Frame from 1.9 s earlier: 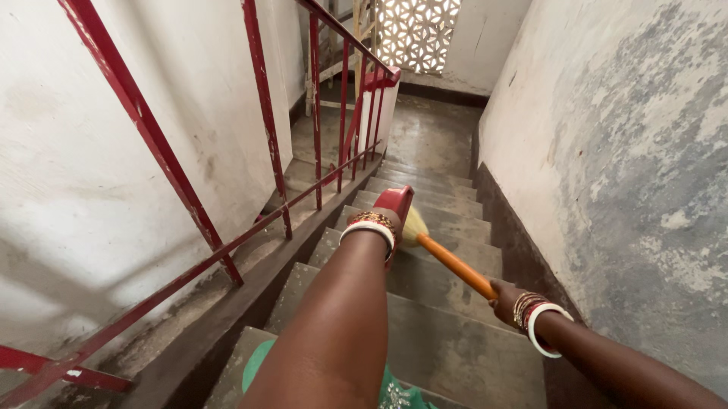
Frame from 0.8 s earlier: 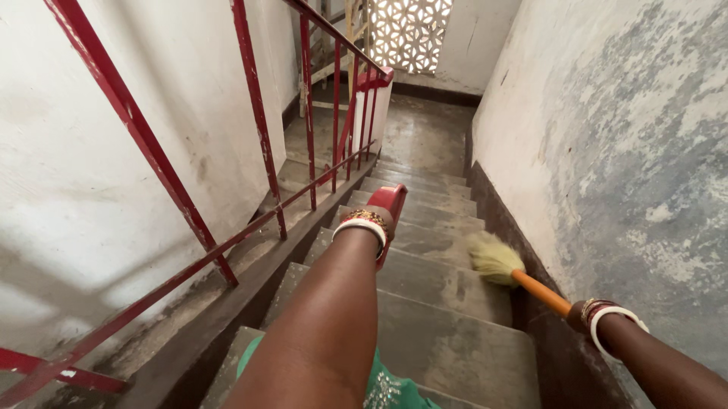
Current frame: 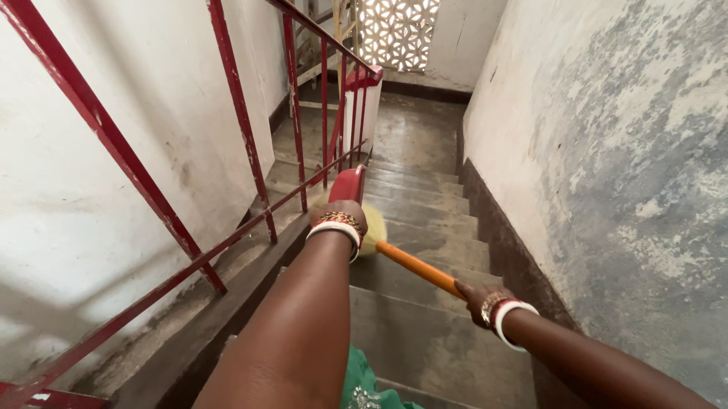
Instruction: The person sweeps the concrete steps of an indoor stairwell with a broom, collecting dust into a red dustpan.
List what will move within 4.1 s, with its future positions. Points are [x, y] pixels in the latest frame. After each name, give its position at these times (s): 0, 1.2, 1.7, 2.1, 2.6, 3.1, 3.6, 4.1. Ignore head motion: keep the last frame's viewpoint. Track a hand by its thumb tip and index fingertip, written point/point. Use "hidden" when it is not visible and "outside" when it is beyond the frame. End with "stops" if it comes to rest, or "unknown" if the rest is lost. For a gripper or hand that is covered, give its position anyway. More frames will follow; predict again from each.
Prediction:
red plastic dustpan: [348, 190] [345, 194] [356, 197] [372, 206] [367, 203] [334, 188] [344, 190] [345, 194]
straw broom with orange handle: [400, 258] [500, 271] [458, 286] [434, 267] [440, 268] [409, 269] [438, 265] [470, 274]
left hand: [354, 221]/[351, 221] [347, 224]/[341, 213] [357, 229]/[352, 225] [380, 231]/[385, 194] [374, 225]/[377, 197] [350, 215]/[339, 208] [357, 217]/[345, 202] [354, 220]/[342, 205]
right hand: [474, 306]/[459, 285] [549, 296]/[557, 293] [470, 330]/[482, 331] [477, 305]/[484, 300] [483, 307]/[490, 303] [500, 322]/[503, 301] [526, 319]/[527, 301] [572, 330]/[577, 317]

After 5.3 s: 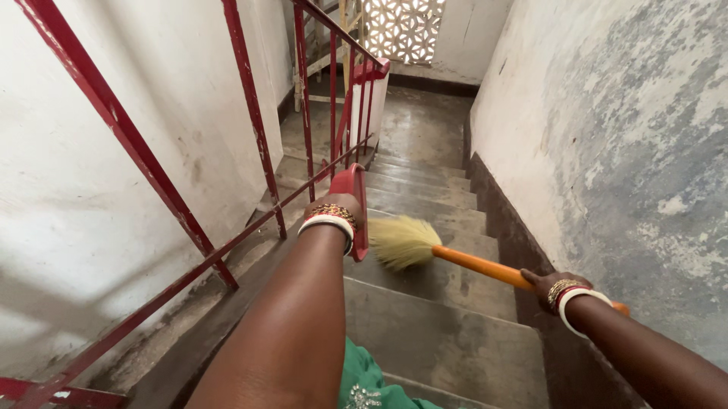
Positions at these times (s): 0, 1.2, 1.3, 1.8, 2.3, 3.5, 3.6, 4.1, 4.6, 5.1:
red plastic dustpan: [353, 191] [341, 192] [345, 191] [351, 192] [356, 192] [356, 191] [355, 192] [363, 192] stops
straw broom with orange handle: [464, 260] [460, 256] [480, 257] [502, 292] [460, 259] [530, 279] [516, 292] [423, 265] [422, 282] [459, 285]
left hand: [355, 216]/[336, 213] [346, 215]/[339, 201] [350, 218]/[344, 204] [352, 218]/[343, 219] [362, 217]/[356, 201] [363, 215]/[358, 192] [363, 216]/[358, 192] [372, 213]/[364, 206] [361, 212]/[354, 212] [359, 212]/[355, 212]
right hand: [543, 295]/[523, 272] [525, 279]/[515, 261] [543, 282]/[537, 266] [507, 319]/[517, 325] [525, 301]/[513, 277] [569, 324]/[566, 308] [550, 331]/[550, 318] [508, 316]/[505, 290] [528, 329]/[541, 324] [561, 319]/[544, 294]

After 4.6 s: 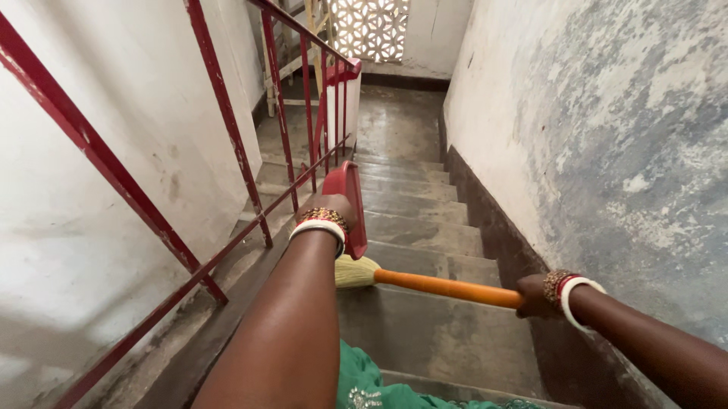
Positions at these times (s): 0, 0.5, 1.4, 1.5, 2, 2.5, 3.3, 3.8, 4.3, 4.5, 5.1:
red plastic dustpan: [348, 193] [344, 196] [352, 192] [353, 193] [358, 192] [343, 197] [338, 199] [339, 200] [335, 200] [334, 199] [327, 203]
straw broom with orange handle: [409, 282] [446, 281] [556, 278] [581, 277] [474, 277] [439, 268] [445, 259] [501, 266] [429, 259] [406, 253] [436, 248]
left hand: [343, 218]/[337, 220] [342, 219]/[338, 219] [352, 220]/[346, 216] [353, 219]/[349, 216] [359, 219]/[354, 215] [353, 228]/[346, 212] [350, 229]/[343, 206] [346, 226]/[341, 215] [345, 225]/[335, 215] [340, 229]/[329, 219] [336, 225]/[330, 198]
right hand: [515, 317]/[526, 311] [545, 304]/[526, 281] [604, 308]/[584, 283] [597, 307]/[578, 281] [577, 290]/[563, 265] [526, 282]/[516, 263] [521, 291]/[506, 274] [533, 305]/[539, 302] [465, 292]/[466, 286] [463, 285]/[457, 272] [495, 267]/[480, 252]

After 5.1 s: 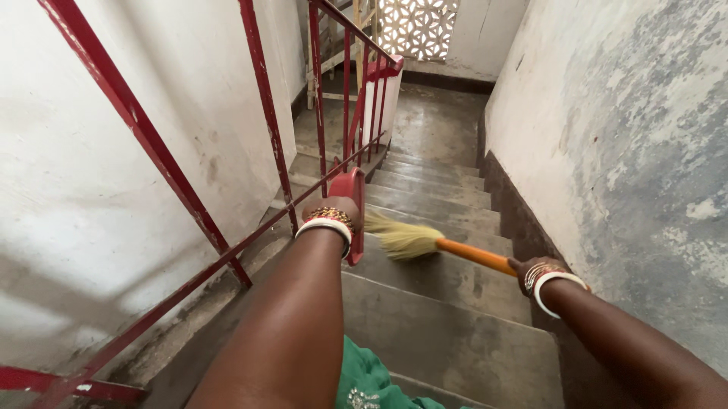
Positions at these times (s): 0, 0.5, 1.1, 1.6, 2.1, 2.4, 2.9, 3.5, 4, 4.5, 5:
red plastic dustpan: [351, 194] [361, 193] [369, 190] [367, 195] [358, 192] [350, 189] [339, 192] [357, 192] [366, 190] stops
straw broom with orange handle: [460, 250] [507, 263] [484, 276] [499, 262] [509, 282] [456, 265] [431, 238] [500, 256] [485, 282] [459, 254] [490, 258]
left hand: [359, 218]/[355, 190] [369, 217]/[362, 196] [368, 221]/[362, 200] [369, 221]/[363, 199] [356, 221]/[348, 219] [354, 217]/[345, 207] [344, 212]/[334, 189] [360, 222]/[349, 207] [369, 217]/[361, 206] [359, 220]/[350, 219] [363, 218]/[354, 216]
right hand: [521, 276]/[507, 259] [575, 293]/[565, 279] [488, 306]/[497, 312] [558, 283]/[578, 288] [541, 335]/[541, 327] [477, 303]/[478, 299] [483, 263]/[474, 248] [559, 294]/[549, 269] [492, 319]/[500, 323] [548, 292]/[523, 271] [559, 300]/[550, 282]

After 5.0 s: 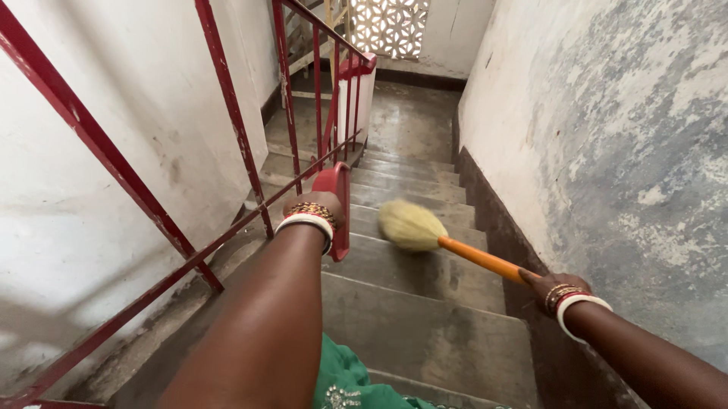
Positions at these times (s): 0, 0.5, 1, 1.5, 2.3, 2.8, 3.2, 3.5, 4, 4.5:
red plastic dustpan: [336, 190] [338, 190] [337, 192] [330, 189] [323, 190] [341, 193] [368, 192] [363, 201] [378, 192] [385, 185]
straw broom with orange handle: [465, 251] [504, 276] [420, 266] [449, 244] [427, 246] [514, 265] [438, 275] [424, 254] [506, 271] [457, 275]
left hand: [337, 215]/[328, 213] [337, 218]/[329, 214] [342, 212]/[336, 202] [332, 214]/[325, 198] [326, 217]/[323, 198] [333, 196]/[333, 201] [367, 201]/[364, 201] [366, 219]/[365, 217] [378, 210]/[379, 207] [386, 194]/[383, 199]
right hand: [531, 290]/[523, 273] [519, 313]/[520, 304] [452, 298]/[449, 292] [492, 279]/[485, 264] [500, 274]/[476, 257] [546, 307]/[553, 307] [484, 327]/[486, 315] [504, 300]/[488, 278] [556, 320]/[556, 311] [464, 311]/[472, 314]

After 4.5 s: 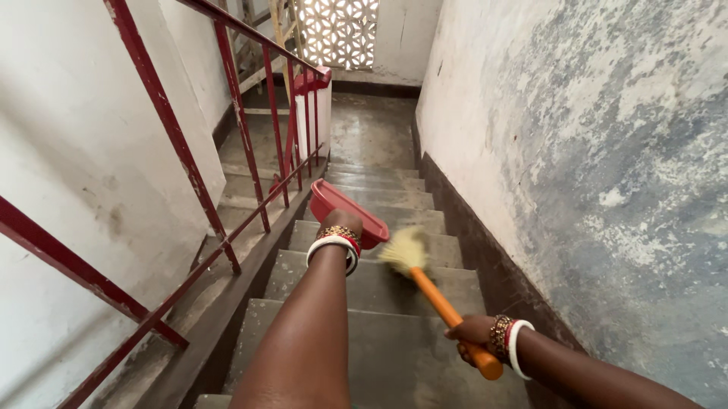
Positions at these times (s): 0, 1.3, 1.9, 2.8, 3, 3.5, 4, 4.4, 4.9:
red plastic dustpan: [349, 211] [332, 209] [348, 207] [333, 205] [331, 205] [330, 203] stops
straw broom with orange handle: [433, 295] [410, 254] [464, 277] [398, 272] [425, 265] [395, 256] [427, 266] [480, 282] [407, 277]
left hand: [351, 221]/[348, 226] [335, 219]/[333, 227] [354, 219]/[348, 224] [338, 218]/[336, 224] [336, 219]/[330, 222] [332, 217]/[329, 220] [336, 215]/[331, 219] stops
right hand: [445, 334]/[453, 334] [475, 291]/[464, 272] [503, 320]/[507, 313] [479, 317]/[457, 294] [500, 301]/[486, 282] [466, 292]/[456, 275] [504, 299]/[488, 283] [504, 325]/[506, 322] [433, 309]/[435, 315]

